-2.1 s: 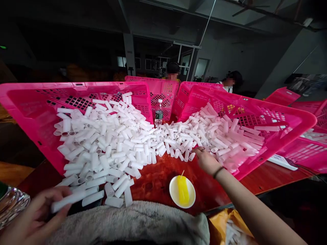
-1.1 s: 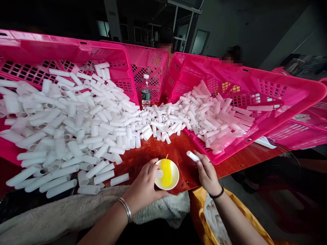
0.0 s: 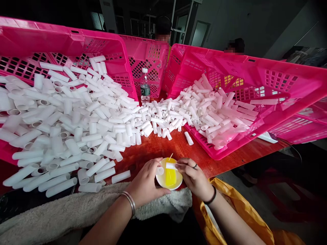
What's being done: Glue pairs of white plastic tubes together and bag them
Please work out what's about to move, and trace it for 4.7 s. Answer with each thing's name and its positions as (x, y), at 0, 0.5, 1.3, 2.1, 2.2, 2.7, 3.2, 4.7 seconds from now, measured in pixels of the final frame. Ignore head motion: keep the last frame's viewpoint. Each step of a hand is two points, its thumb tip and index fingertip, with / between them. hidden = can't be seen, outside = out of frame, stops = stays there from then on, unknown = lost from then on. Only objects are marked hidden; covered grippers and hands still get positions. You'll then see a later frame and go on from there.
long white plastic tube: (160, 171) (160, 172) (160, 172) (186, 213) outside hidden hidden hidden
short white plastic tube: (174, 166) (177, 168) (177, 169) (195, 206) hidden hidden hidden hidden
long white plastic tube: (121, 177) (121, 177) (121, 177) (121, 177) (121, 177) (131, 171) (149, 170) (158, 167)
short white plastic tube: (189, 138) (189, 138) (189, 138) (189, 138) (189, 138) (186, 137) (176, 172) (175, 174)
left hand: (167, 192)/(164, 165) (169, 193)/(165, 163) (168, 193)/(165, 165) (193, 224)/(188, 222) outside (128, 175)/(132, 172) (152, 174)/(152, 167) (164, 184)/(163, 167)
right hand: (181, 172)/(174, 165) (182, 171)/(177, 162) (182, 173)/(178, 167) (200, 207)/(193, 214) outside (186, 139)/(187, 140) (183, 173)/(176, 164) (187, 177)/(183, 174)

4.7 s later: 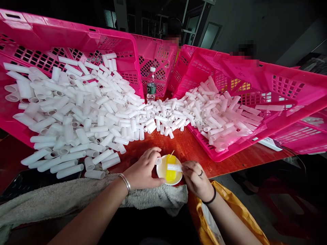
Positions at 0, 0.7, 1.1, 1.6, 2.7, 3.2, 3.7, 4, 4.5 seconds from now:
long white plastic tube: (158, 161) (166, 178) (142, 195) (137, 191) (184, 231) hidden hidden hidden hidden
short white plastic tube: (175, 167) (195, 192) (198, 217) (204, 225) hidden hidden hidden hidden hidden
white plastic tube: hidden hidden hidden hidden hidden (117, 161) (139, 159) (149, 153) (160, 164)
short white plastic tube: hidden hidden hidden hidden hidden hidden hidden (187, 139) (195, 166)
short white plastic tube: hidden hidden hidden hidden hidden hidden hidden (186, 146) (194, 152)
left hand: (163, 177)/(163, 162) (160, 179)/(167, 170) (156, 194)/(155, 194) (151, 195)/(154, 188) (185, 229)/(185, 225) (113, 162)/(117, 162) (133, 162)/(140, 159) (146, 157)/(150, 155) (166, 192)/(163, 157)
right hand: (186, 173)/(182, 170) (190, 181)/(185, 176) (198, 189)/(190, 183) (198, 194)/(193, 185) (205, 204)/(205, 221) (188, 141)/(183, 143) unknown

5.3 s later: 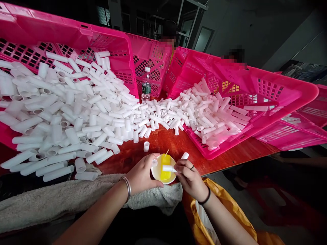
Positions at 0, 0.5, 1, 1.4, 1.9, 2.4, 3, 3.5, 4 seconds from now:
white plastic tube: (154, 163) (155, 164) (155, 165) (153, 161) (151, 161) (182, 199) hidden hidden hidden
short white plastic tube: (170, 168) (172, 168) (173, 167) (182, 162) (187, 148) (194, 198) hidden hidden hidden
white plastic tube: (146, 146) (146, 146) (146, 146) (146, 146) (146, 146) (146, 146) (146, 146) (137, 149) (140, 166)
short white plastic tube: hidden hidden hidden hidden hidden hidden hidden (177, 132) (180, 158)
left hand: (162, 188)/(161, 158) (162, 187)/(161, 158) (163, 188)/(160, 159) (160, 177)/(156, 161) (154, 166)/(156, 160) (181, 203)/(182, 199) (146, 153)/(135, 135) (143, 153)/(142, 146) (149, 177)/(147, 163)
right hand: (177, 174)/(174, 169) (178, 174)/(174, 163) (177, 169)/(174, 166) (188, 167)/(187, 162) (194, 147)/(190, 149) (198, 196)/(192, 197) unknown

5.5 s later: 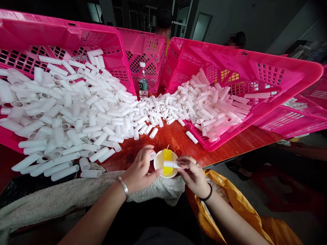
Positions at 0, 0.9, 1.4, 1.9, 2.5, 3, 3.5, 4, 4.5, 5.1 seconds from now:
white plastic tube: hidden (156, 131) (140, 155) (157, 159) (156, 160) (156, 160) (151, 156) (184, 209) hidden hidden
short white plastic tube: (192, 137) (193, 136) (188, 151) (171, 154) (171, 161) (172, 169) (176, 164) hidden hidden hidden
white plastic tube: hidden hidden hidden hidden hidden hidden hidden hidden (104, 151) (142, 168)
left hand: (161, 171)/(158, 156) (159, 132)/(157, 128) (141, 158)/(144, 156) (165, 184)/(160, 156) (165, 183)/(162, 154) (164, 183)/(162, 155) (158, 167)/(157, 158) (196, 219)/(195, 228) (103, 152)/(103, 150) (140, 170)/(143, 156)
right hand: (180, 169)/(177, 167) (194, 138)/(197, 146) (189, 146)/(193, 147) (177, 156)/(172, 156) (178, 164)/(174, 160) (178, 174)/(175, 170) (180, 170)/(179, 164) (188, 197)/(190, 211) (181, 128)/(180, 131) (183, 161)/(181, 156)

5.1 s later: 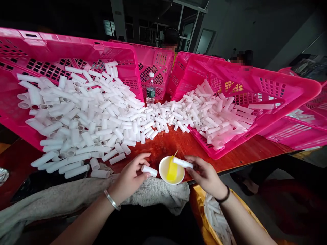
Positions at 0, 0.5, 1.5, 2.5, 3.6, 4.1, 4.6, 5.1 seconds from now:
white plastic tube: (149, 171) (161, 173) (163, 168) hidden hidden hidden hidden hidden
short white plastic tube: (183, 163) (178, 163) (178, 175) hidden hidden hidden hidden hidden
short white plastic tube: hidden hidden hidden hidden (177, 162) (175, 166) (178, 171) (173, 174)
left hand: (147, 173)/(150, 159) (161, 174)/(164, 167) (170, 188)/(168, 162) (144, 175)/(144, 162) (168, 189)/(167, 161) (169, 187)/(167, 158) (169, 188)/(167, 163) (168, 187)/(166, 159)
right hand: (189, 167)/(187, 161) (184, 168)/(179, 163) (184, 182)/(180, 176) (217, 198)/(220, 195) (184, 166)/(178, 161) (182, 171)/(178, 170) (182, 175)/(178, 169) (182, 180)/(176, 178)

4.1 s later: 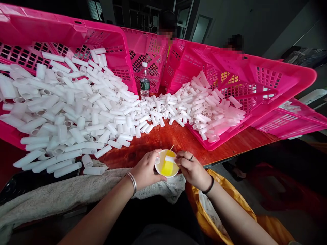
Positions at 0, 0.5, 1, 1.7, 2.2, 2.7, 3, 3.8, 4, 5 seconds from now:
white plastic tube: (157, 161) (157, 161) (156, 160) (183, 197) hidden hidden hidden hidden hidden hidden
short white plastic tube: (171, 159) (174, 165) (169, 167) (191, 192) hidden hidden hidden hidden hidden hidden
white plastic tube: hidden hidden hidden hidden hidden (121, 147) (142, 164) (157, 160) stops
short white plastic tube: hidden hidden hidden hidden hidden (185, 117) (179, 160) (173, 158) (173, 158) (169, 166)
left hand: (165, 180)/(163, 152) (166, 181)/(163, 157) (165, 180)/(162, 154) (186, 206)/(184, 203) (110, 146)/(117, 145) (124, 150)/(123, 146) (138, 166)/(145, 155) (164, 181)/(161, 153) stops
right hand: (178, 164)/(174, 163) (178, 168)/(175, 162) (178, 173)/(173, 171) (189, 185)/(189, 196) (207, 161)/(210, 162) (184, 121)/(183, 117) (185, 162)/(180, 151) (178, 163)/(173, 156) (178, 162)/(175, 157) (175, 169)/(173, 164)

